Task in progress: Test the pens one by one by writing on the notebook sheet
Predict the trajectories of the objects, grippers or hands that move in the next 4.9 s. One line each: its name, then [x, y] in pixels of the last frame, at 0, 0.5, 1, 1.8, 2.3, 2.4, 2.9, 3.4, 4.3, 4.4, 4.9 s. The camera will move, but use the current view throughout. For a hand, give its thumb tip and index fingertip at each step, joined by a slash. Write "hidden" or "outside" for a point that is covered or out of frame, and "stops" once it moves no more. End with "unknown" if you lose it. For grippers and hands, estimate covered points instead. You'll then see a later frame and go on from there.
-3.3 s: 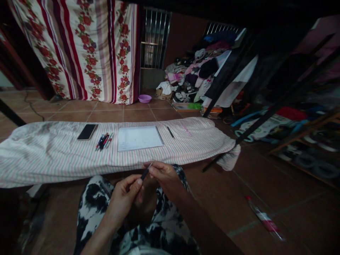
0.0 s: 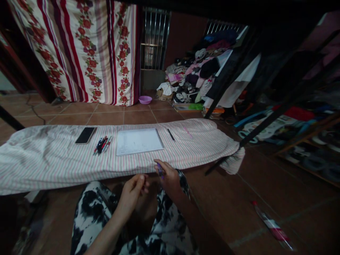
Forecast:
purple pen with black grip: [160, 172] [173, 150] [163, 140] [165, 140] [167, 139] [167, 139] [175, 138] [178, 134] [174, 134] [173, 135] [171, 132]
left hand: [145, 176]/[148, 179] [144, 159]/[146, 152] stops
right hand: [159, 167]/[154, 162] [164, 147]/[163, 147] [157, 139]/[156, 142] unknown

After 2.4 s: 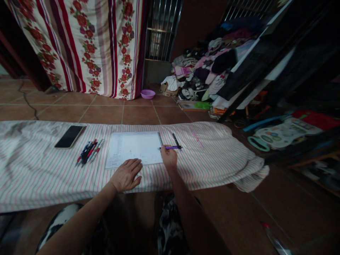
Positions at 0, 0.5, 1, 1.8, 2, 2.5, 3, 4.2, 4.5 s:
purple pen with black grip: [171, 147] [181, 147] [185, 141] [180, 140] [178, 141] [177, 138] [178, 141] stops
left hand: [140, 177]/[144, 167] [140, 177]/[144, 167] [140, 177]/[143, 167] [141, 176]/[143, 166] [141, 176]/[143, 167] [141, 177]/[143, 166] [140, 177]/[143, 167] [120, 152]/[123, 150] [101, 154]/[103, 154]
right hand: [163, 146]/[161, 148] [174, 146]/[171, 146] [181, 147]/[183, 144] [179, 143]/[181, 144] [179, 143]/[180, 145] [176, 143]/[175, 142] [158, 155]/[151, 153] [147, 149]/[144, 147] [148, 149]/[145, 147]

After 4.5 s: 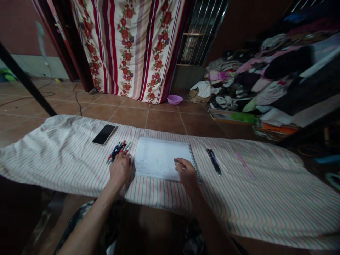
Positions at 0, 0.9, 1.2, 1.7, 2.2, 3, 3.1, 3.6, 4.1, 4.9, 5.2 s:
white translucent pen: hidden hidden hidden hidden [132, 155] [156, 155] [157, 155] [162, 158] [163, 160] [168, 165] [169, 164]
left hand: [129, 159]/[131, 159] [130, 162]/[131, 162] [129, 160]/[130, 160] [127, 155]/[127, 158] [132, 150]/[132, 150] [158, 156]/[157, 155] [161, 157]/[159, 155] [166, 160]/[164, 156] [170, 161]/[168, 157] [167, 166]/[169, 162] [168, 166]/[170, 161]
right hand: [178, 164]/[174, 161] [174, 161]/[172, 159] [175, 162]/[172, 160] [174, 162]/[171, 159] [176, 161]/[173, 159] [171, 159]/[170, 157] [174, 158]/[172, 157] [179, 157]/[177, 157] [180, 157]/[179, 157] [177, 160]/[175, 159] [178, 160]/[176, 162]

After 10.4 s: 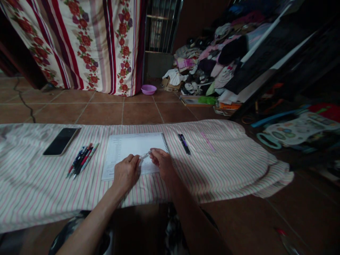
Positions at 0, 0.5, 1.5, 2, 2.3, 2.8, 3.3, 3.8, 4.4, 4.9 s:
right hand: [152, 149]/[151, 150] [153, 149]/[152, 150] [161, 147]/[160, 145] [161, 150]/[159, 148] [161, 151]/[159, 149] [159, 150]/[158, 148] [166, 147]/[163, 143] [155, 153]/[150, 149] stops

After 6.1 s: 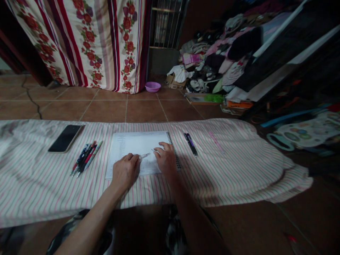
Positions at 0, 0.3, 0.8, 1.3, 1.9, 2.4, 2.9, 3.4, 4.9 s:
white translucent pen: [143, 157] [143, 157] [143, 157] [144, 158] [143, 159] [139, 161] [135, 161] [135, 161] [138, 162]
left hand: [140, 159]/[139, 161] [139, 160]/[139, 160] [140, 160]/[139, 160] [140, 160]/[140, 159] [139, 162]/[140, 160] [137, 163]/[136, 162] [133, 164]/[134, 162] [132, 164]/[133, 162] [136, 165]/[136, 163]
right hand: [155, 152]/[153, 150] [156, 151]/[154, 148] [157, 150]/[154, 150] [152, 155]/[149, 154] [154, 154]/[151, 156] [158, 154]/[155, 155] [162, 154]/[159, 155] [165, 154]/[162, 155] [160, 161]/[158, 158]

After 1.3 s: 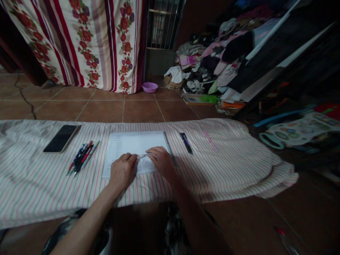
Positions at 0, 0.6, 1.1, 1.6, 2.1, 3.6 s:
white translucent pen: [140, 157] [140, 158] [135, 160] [132, 160] [132, 160] [135, 161]
left hand: [137, 159]/[137, 158] [136, 160]/[137, 159] [133, 162]/[133, 161] [130, 162]/[131, 161] [129, 163]/[130, 161] [133, 164]/[133, 162]
right hand: [149, 154]/[145, 153] [151, 153]/[148, 155] [155, 153]/[152, 154] [158, 153]/[155, 154] [161, 153]/[158, 154] [156, 160]/[155, 157]

